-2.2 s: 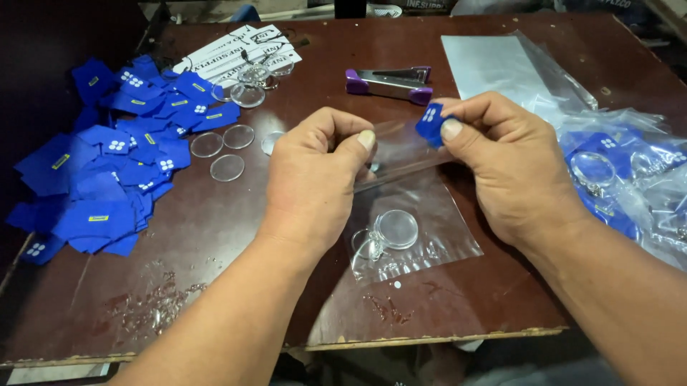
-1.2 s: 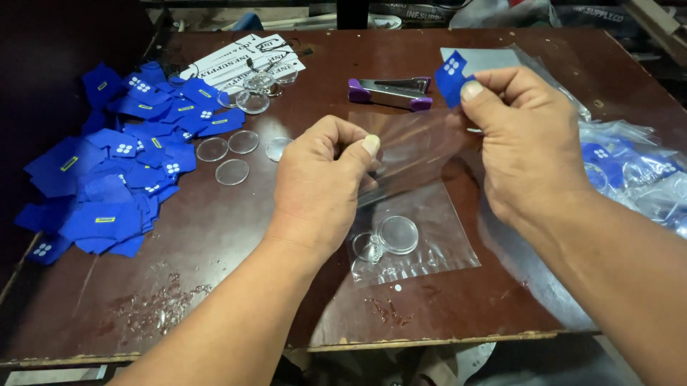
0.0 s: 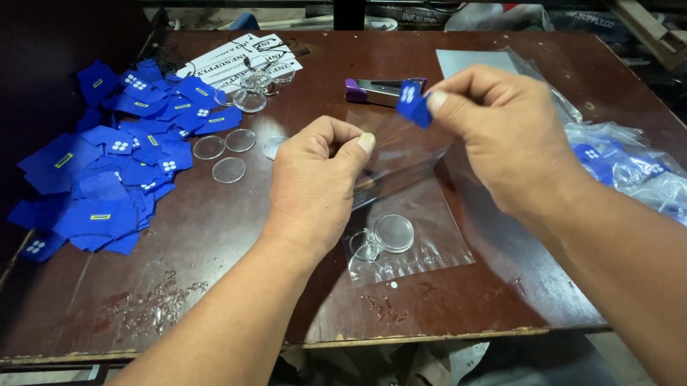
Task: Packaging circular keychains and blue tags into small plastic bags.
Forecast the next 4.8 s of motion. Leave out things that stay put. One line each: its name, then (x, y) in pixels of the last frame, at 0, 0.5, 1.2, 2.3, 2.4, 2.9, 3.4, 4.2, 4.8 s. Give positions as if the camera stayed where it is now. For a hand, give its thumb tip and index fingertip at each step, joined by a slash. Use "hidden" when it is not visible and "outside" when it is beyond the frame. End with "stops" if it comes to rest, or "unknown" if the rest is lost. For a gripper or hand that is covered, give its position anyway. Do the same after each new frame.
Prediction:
small blue tag with four white dots: (413, 103) (415, 103) (409, 104) (401, 164) (401, 164) (407, 166) (410, 162) (430, 138) (428, 137)
clear plastic bag containing a round keychain: (404, 198) (403, 199) (404, 199) (367, 169) (364, 168) (363, 173) stops
left hand: (368, 140)/(368, 151) (367, 142)/(367, 151) (365, 142)/(366, 150) (327, 125)/(326, 135) (323, 122)/(319, 135) (327, 130)/(328, 143) (330, 133)/(329, 146) (333, 137)/(333, 148) (333, 138)/(332, 149)
right hand: (432, 100)/(427, 107) (426, 100)/(425, 101) (442, 96)/(430, 94) (438, 151)/(425, 136) (429, 156)/(412, 144) (422, 170)/(413, 170) (422, 166)/(426, 173) (446, 150)/(434, 152) (451, 149)/(435, 147)

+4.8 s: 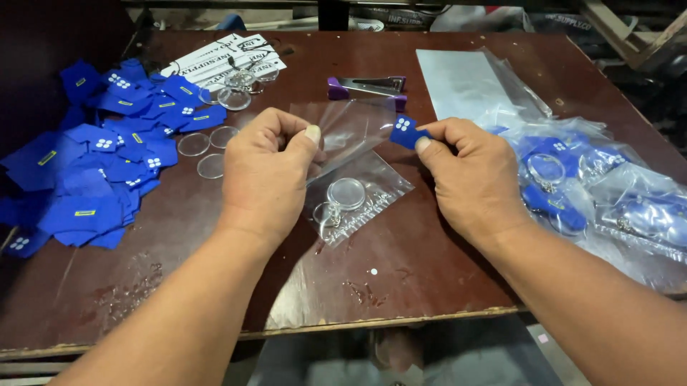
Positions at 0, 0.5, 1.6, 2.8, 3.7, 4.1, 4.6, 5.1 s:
small blue tag with four white dots: (406, 132) (410, 131) (421, 123) (378, 167) (391, 147) stops
clear plastic bag containing a round keychain: (347, 168) (348, 169) (352, 170) (353, 171) (362, 173) stops
left hand: (314, 133)/(313, 143) (318, 133)/(317, 145) (317, 133)/(319, 143) (329, 142)/(327, 136) (328, 141)/(329, 146) stops
right hand: (427, 143)/(412, 141) (430, 137)/(418, 148) (440, 136)/(426, 131) (398, 167)/(386, 167) (410, 152)/(400, 151) stops

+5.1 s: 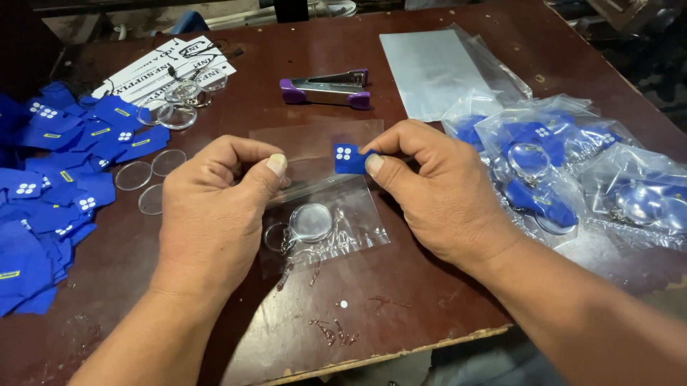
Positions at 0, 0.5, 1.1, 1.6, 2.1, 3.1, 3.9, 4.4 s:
small blue tag with four white dots: (349, 159) (350, 158) (350, 159) (350, 158) (349, 160) (352, 157) (376, 82) (348, 104)
left hand: (278, 162)/(284, 165) (279, 161)/(282, 165) (279, 161)/(285, 165) (279, 160)/(282, 164) (278, 163)/(282, 168) (278, 162)/(286, 172) (284, 167)/(289, 180) (276, 158)/(281, 170)
right hand: (372, 161)/(363, 165) (373, 161)/(363, 164) (373, 160)/(362, 164) (372, 160)/(363, 164) (373, 161)/(363, 164) (378, 159)/(365, 160) (396, 92)/(390, 90) (366, 118)/(360, 113)

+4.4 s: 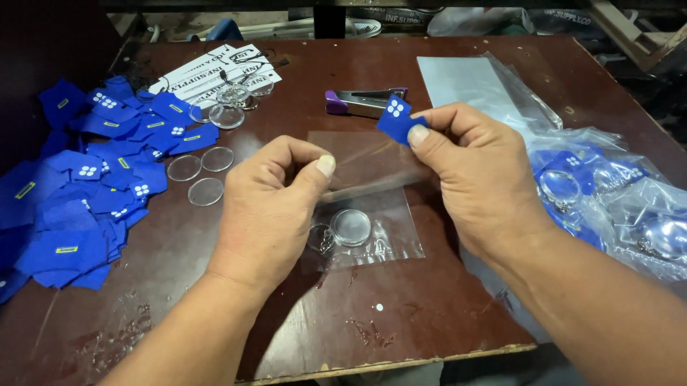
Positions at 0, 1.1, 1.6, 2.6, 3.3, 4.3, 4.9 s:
small blue tag with four white dots: (397, 119) (385, 120) (382, 116) (385, 109) (382, 127) (387, 150) (384, 124)
left hand: (326, 162)/(329, 175) (338, 168)/(339, 176) (343, 173)/(342, 180) (342, 173)/(343, 181) stops
right hand: (412, 133)/(408, 128) (404, 128)/(392, 127) (400, 125)/(391, 127) (405, 113)/(395, 114) (399, 129)/(392, 135) (402, 156)/(391, 158) (402, 129)/(392, 130)

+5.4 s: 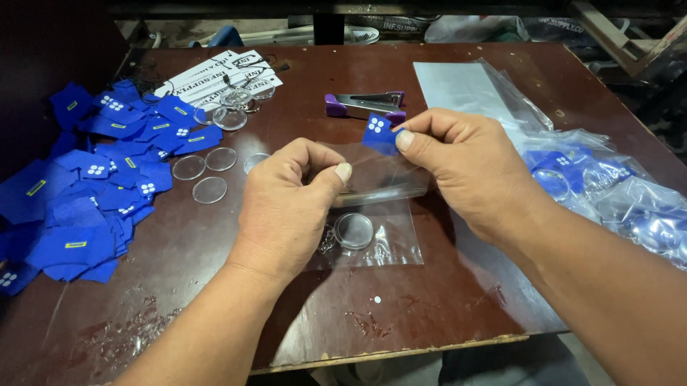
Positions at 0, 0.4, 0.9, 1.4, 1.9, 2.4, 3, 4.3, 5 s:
small blue tag with four white dots: (380, 134) (384, 145) (393, 116) (382, 140) (392, 123) (382, 146) (386, 118) (391, 120) (380, 133)
right hand: (396, 138)/(387, 145) (400, 149)/(396, 158) (410, 120)/(402, 124) (396, 144)/(386, 149) (411, 131)/(404, 132) (399, 152)/(389, 155) (403, 126)/(396, 128) (408, 129)/(403, 129) (397, 139)/(390, 139)

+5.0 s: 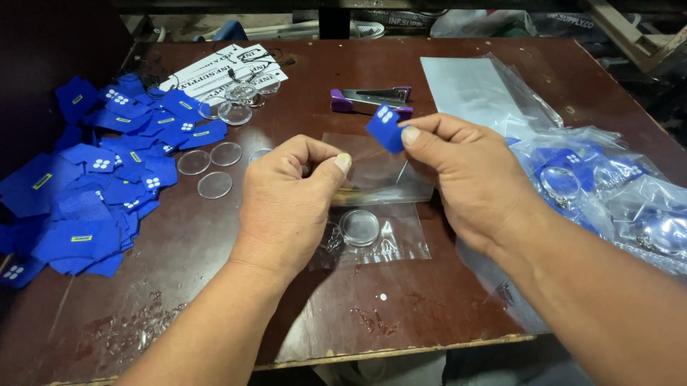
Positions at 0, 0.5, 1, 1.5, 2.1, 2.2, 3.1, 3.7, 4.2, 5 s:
small blue tag with four white dots: (386, 129) (386, 124) (393, 125) (394, 127) (401, 122) (403, 118) (391, 133) (395, 125) (390, 126) (392, 135)
right hand: (403, 135)/(397, 134) (402, 131)/(397, 131) (406, 139)/(400, 136) (404, 140)/(398, 141) (411, 141)/(409, 134) (413, 139)/(411, 132) (401, 151)/(396, 148) (406, 142)/(402, 141) (406, 139)/(400, 138) (407, 139)/(402, 145)

